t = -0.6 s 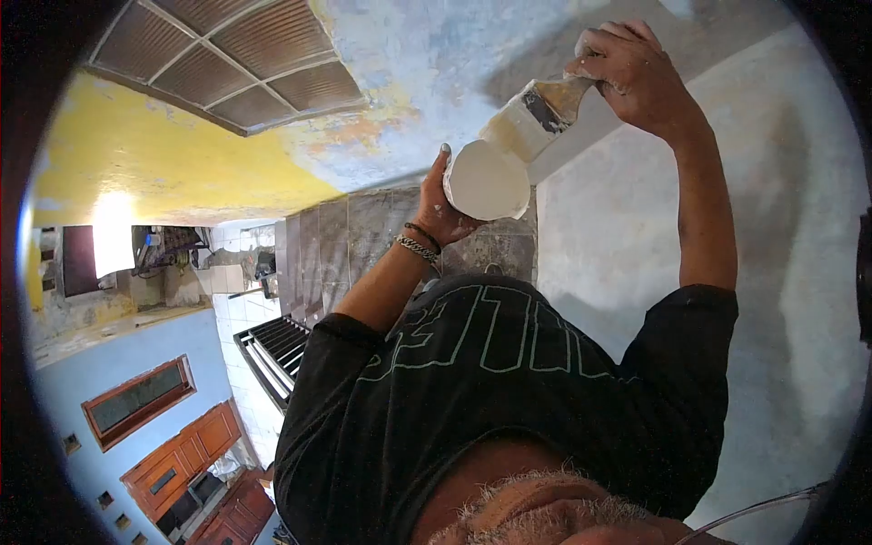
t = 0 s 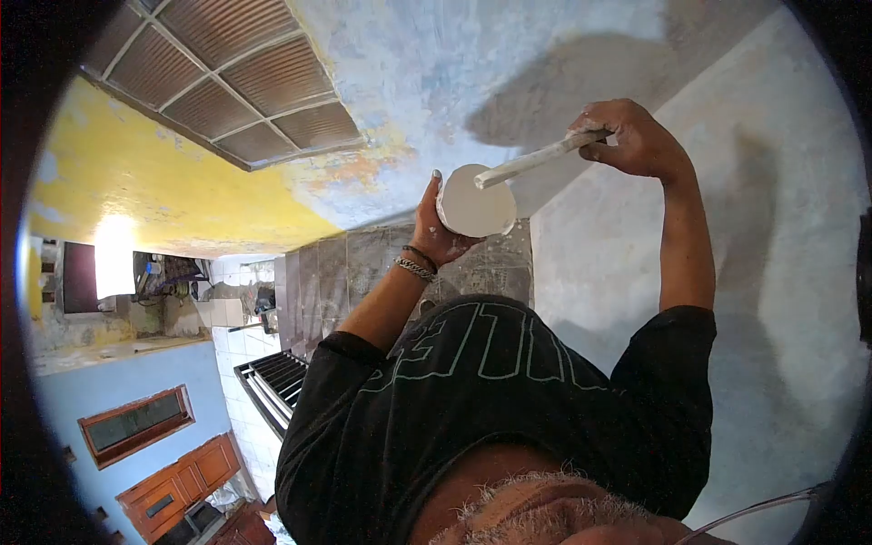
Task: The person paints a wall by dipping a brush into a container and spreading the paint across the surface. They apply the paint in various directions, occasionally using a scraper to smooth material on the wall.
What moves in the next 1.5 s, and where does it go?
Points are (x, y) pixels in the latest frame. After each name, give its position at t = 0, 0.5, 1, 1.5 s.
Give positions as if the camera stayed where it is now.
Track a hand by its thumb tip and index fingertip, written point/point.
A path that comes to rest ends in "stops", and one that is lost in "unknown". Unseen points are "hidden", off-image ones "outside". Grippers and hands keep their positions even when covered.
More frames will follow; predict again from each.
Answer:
round container of white paint: (476, 202) (471, 205) (473, 200) (459, 193)
wide paint-stained paintbrush: (541, 157) (550, 146) (539, 142) (557, 135)
right hand: (584, 149)/(579, 133) (590, 140)/(588, 126) (590, 145)/(586, 122) (600, 148)/(603, 130)

